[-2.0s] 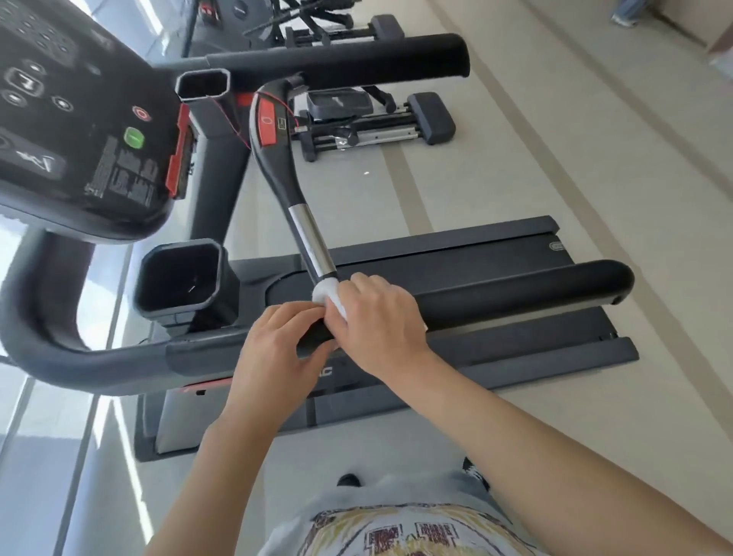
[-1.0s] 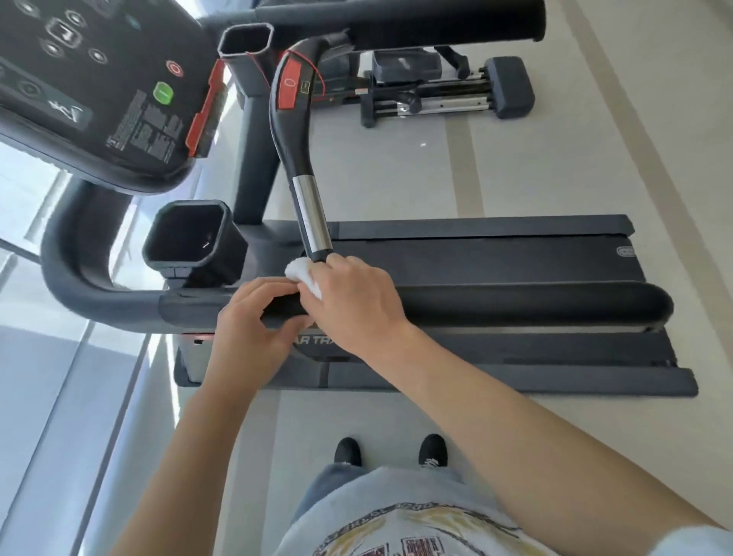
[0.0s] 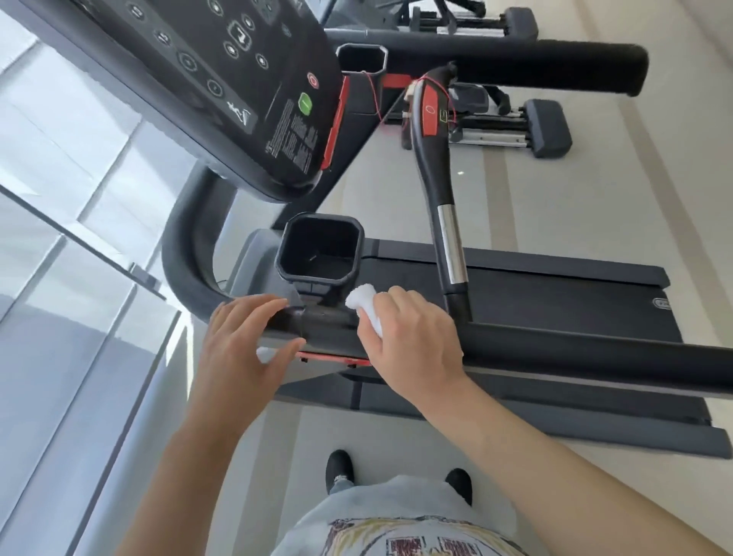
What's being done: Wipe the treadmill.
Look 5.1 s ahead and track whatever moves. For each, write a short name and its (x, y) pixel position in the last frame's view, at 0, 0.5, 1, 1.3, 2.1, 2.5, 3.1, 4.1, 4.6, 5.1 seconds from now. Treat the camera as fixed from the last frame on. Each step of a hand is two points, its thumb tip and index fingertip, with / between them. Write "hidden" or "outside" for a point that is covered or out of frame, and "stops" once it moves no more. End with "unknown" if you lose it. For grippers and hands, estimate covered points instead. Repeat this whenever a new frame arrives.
white cleaning cloth: (366, 304) (237, 299) (511, 311) (430, 307) outside outside (701, 409) (676, 399) (600, 385) (529, 375)
left hand: (297, 343)/(282, 304) (249, 337)/(238, 298) (353, 337)/(353, 315) (398, 340)/(397, 315) (673, 373)/(674, 347) outside/(715, 345) (712, 373)/(722, 358) (654, 364)/(672, 342) (479, 363)/(523, 338) (375, 352)/(416, 327)
right hand: (373, 305)/(384, 316) (242, 300)/(250, 297) (514, 305)/(530, 335) (433, 312)/(435, 316) outside outside (693, 391)/(725, 401) (669, 383)/(692, 387) (613, 382)/(598, 387) (550, 375)/(534, 378)

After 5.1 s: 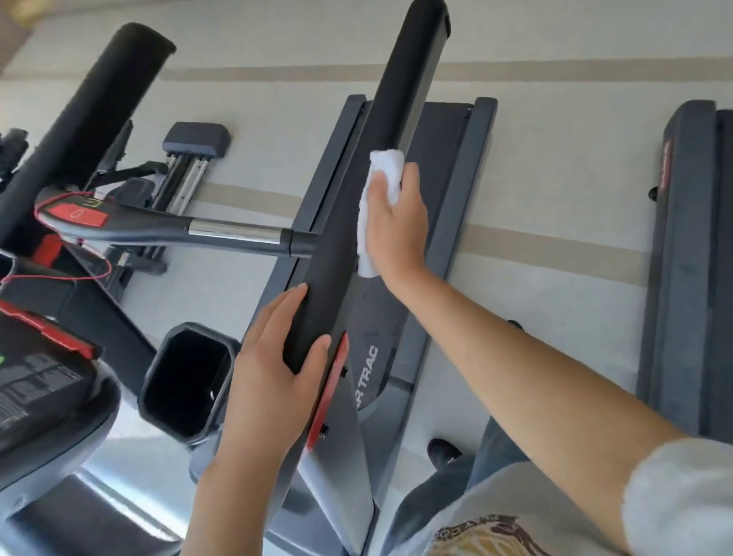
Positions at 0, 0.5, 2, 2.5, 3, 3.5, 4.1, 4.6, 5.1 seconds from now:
white cleaning cloth: (380, 195) (316, 376) (222, 461) (187, 335) (124, 454) (210, 360) (190, 423) (169, 433) (271, 296)
left hand: (321, 340)/(305, 288) (286, 434)/(271, 384) (183, 532)/(205, 510) (172, 473)/(191, 463) (159, 496)/(178, 492) (168, 483)/(189, 520) (177, 478)/(193, 517) (170, 476)/(196, 492) (238, 357)/(249, 354)
right hand: (382, 177)/(384, 192) (303, 367)/(301, 364) (220, 454)/(241, 448) (169, 341)/(188, 332) (126, 459)/(138, 449) (207, 372)/(230, 363) (194, 422)/(202, 420) (167, 445)/(183, 426) (280, 294)/(286, 266)

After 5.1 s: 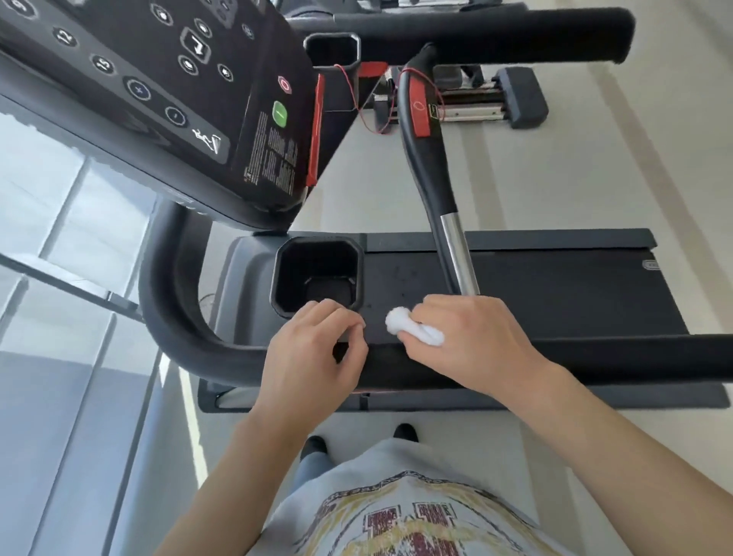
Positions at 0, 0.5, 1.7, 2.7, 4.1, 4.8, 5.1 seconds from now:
white cleaning cloth: (413, 328) (475, 356) (389, 122) (426, 198) (426, 134) (424, 100) (441, 216)
left hand: (352, 327)/(358, 332) (418, 330)/(416, 339) (429, 298)/(426, 282) (429, 298)/(428, 286) (463, 298)/(456, 270) (468, 304)/(469, 258) (465, 301)/(464, 281)
right hand: (418, 330)/(448, 338) (465, 359)/(488, 361) (385, 122)/(399, 132) (425, 212)/(426, 193) (419, 125)/(421, 129) (421, 87)/(425, 99) (437, 224)/(438, 207)

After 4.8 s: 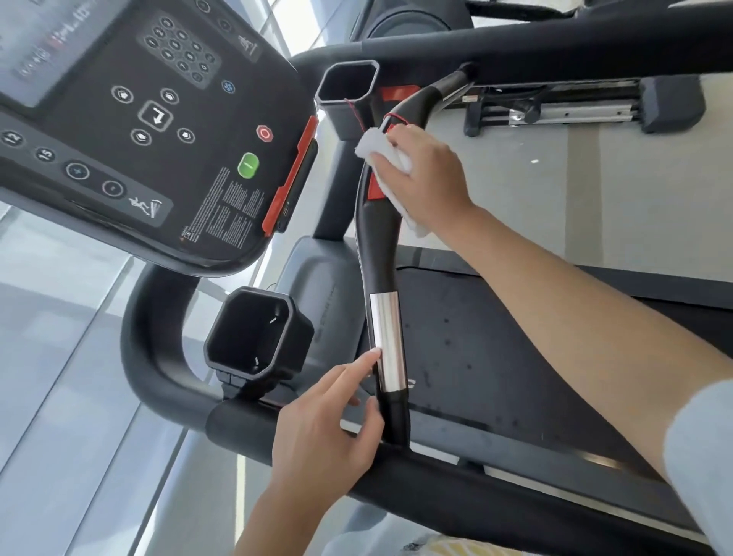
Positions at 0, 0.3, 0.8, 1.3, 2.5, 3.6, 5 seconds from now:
white cleaning cloth: (385, 158) (361, 299) (373, 243) (372, 308) (204, 423) (427, 490) outside
left hand: (372, 404)/(382, 352) (364, 401)/(375, 377) (363, 404)/(374, 392) (364, 405)/(351, 439) (196, 434)/(202, 403) (335, 497)/(351, 457) outside
right hand: (375, 146)/(391, 155) (358, 306)/(356, 291) (365, 246)/(367, 233) (364, 316)/(373, 301) (207, 426)/(199, 437) (451, 486)/(446, 534) outside

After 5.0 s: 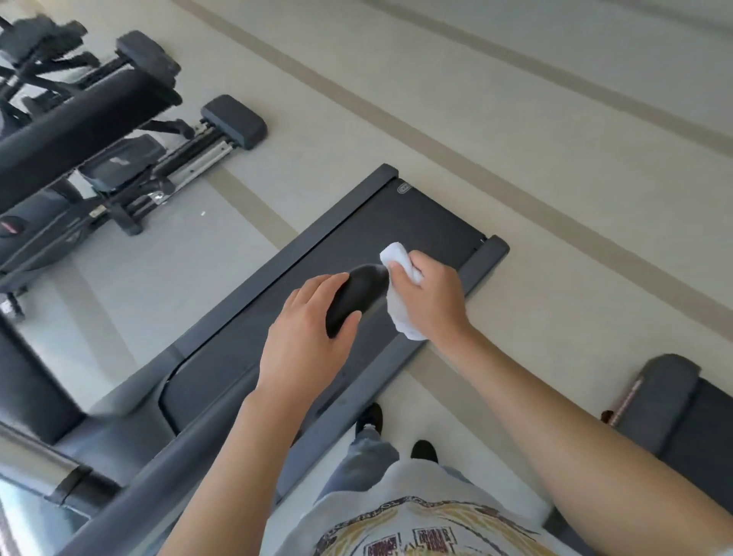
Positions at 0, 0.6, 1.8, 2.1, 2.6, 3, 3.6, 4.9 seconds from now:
white cleaning cloth: (401, 281) (375, 255) (540, 292) (572, 294) (692, 406) outside outside outside
left hand: (352, 312)/(347, 277) (356, 306)/(346, 277) (475, 265)/(484, 243) (480, 246)/(493, 224) (559, 301)/(583, 283) (716, 395)/outside outside outside
right hand: (401, 265)/(420, 287) (371, 254)/(397, 255) (534, 277)/(552, 303) (561, 276)/(578, 308) (687, 380)/(693, 423) outside outside outside

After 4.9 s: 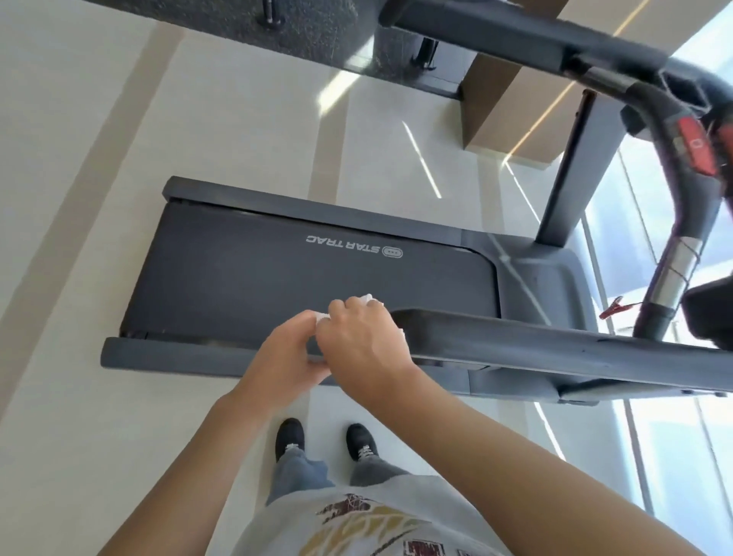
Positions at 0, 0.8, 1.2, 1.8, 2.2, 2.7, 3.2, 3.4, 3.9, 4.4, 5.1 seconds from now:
white cleaning cloth: (349, 305) (377, 296) (516, 315) (454, 300) (567, 320) (514, 309) (398, 293) (349, 306) (490, 305) (487, 303) (627, 329)
left hand: (336, 356)/(337, 345) (385, 354)/(380, 322) (453, 323)/(454, 314) (413, 295)/(424, 318) (411, 304)/(430, 308) (415, 298)/(432, 307) (349, 287)/(369, 295) (345, 275)/(366, 283) (397, 295)/(417, 302) (446, 301)/(457, 315) (585, 338)/(579, 329)
right hand: (346, 346)/(334, 332) (386, 296)/(394, 315) (519, 303)/(547, 340) (456, 306)/(474, 323) (552, 320)/(606, 339) (516, 308)/(542, 338) (402, 301)/(415, 318) (358, 318)/(363, 320) (496, 292)/(516, 333) (493, 300)/(507, 332) (638, 323)/(638, 351)

